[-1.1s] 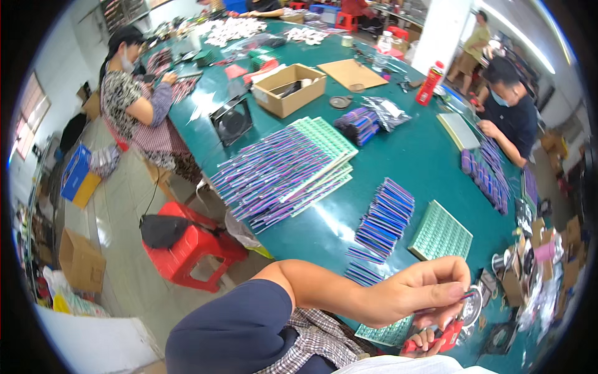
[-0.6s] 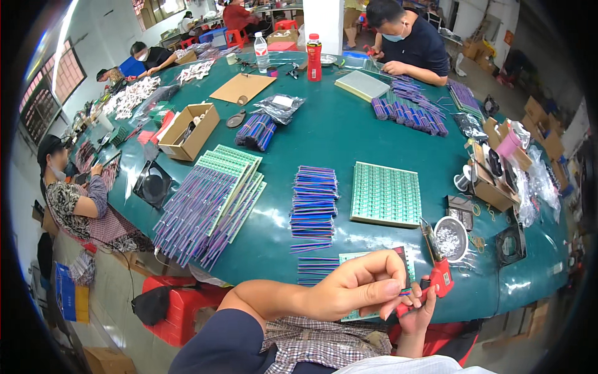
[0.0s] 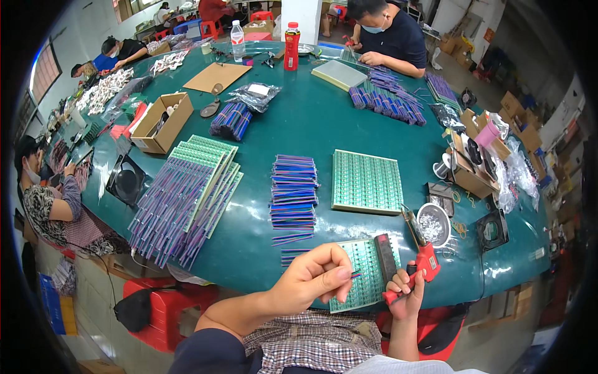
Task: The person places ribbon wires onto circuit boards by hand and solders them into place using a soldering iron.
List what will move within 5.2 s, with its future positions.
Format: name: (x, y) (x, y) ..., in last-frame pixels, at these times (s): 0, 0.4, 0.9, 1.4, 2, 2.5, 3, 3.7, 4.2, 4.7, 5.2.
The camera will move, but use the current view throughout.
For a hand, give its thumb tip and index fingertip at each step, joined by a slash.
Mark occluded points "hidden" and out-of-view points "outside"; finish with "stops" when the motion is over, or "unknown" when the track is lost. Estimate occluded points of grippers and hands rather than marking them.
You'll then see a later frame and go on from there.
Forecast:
red soldering gun: (427, 262) (429, 257) (431, 259) (434, 257) (431, 261) (430, 261) (431, 254) (433, 248) (422, 255) (425, 254) (436, 256)
short blue and red ribbon wire: (354, 275) (357, 294) (365, 296) (359, 284) (324, 268) hidden hidden hidden hidden hidden (329, 211)
left hand: (343, 271)/(346, 274) (344, 289)/(349, 287) (360, 296)/(353, 294) (361, 291)/(353, 289) (322, 270)/(315, 269) (353, 279)/(352, 281) (500, 332)/(495, 338) (501, 349)/(499, 343) outside (397, 294)/(393, 295) (328, 211)/(324, 214)
right hand: (422, 270)/(414, 262) (423, 267)/(414, 257) (420, 267)/(414, 256) (422, 265)/(417, 253) (416, 271)/(411, 259) (416, 271)/(410, 259) (417, 261)/(408, 267) (376, 251)/(368, 253) (407, 263)/(402, 259) (411, 260)/(402, 252) (427, 264)/(418, 255)

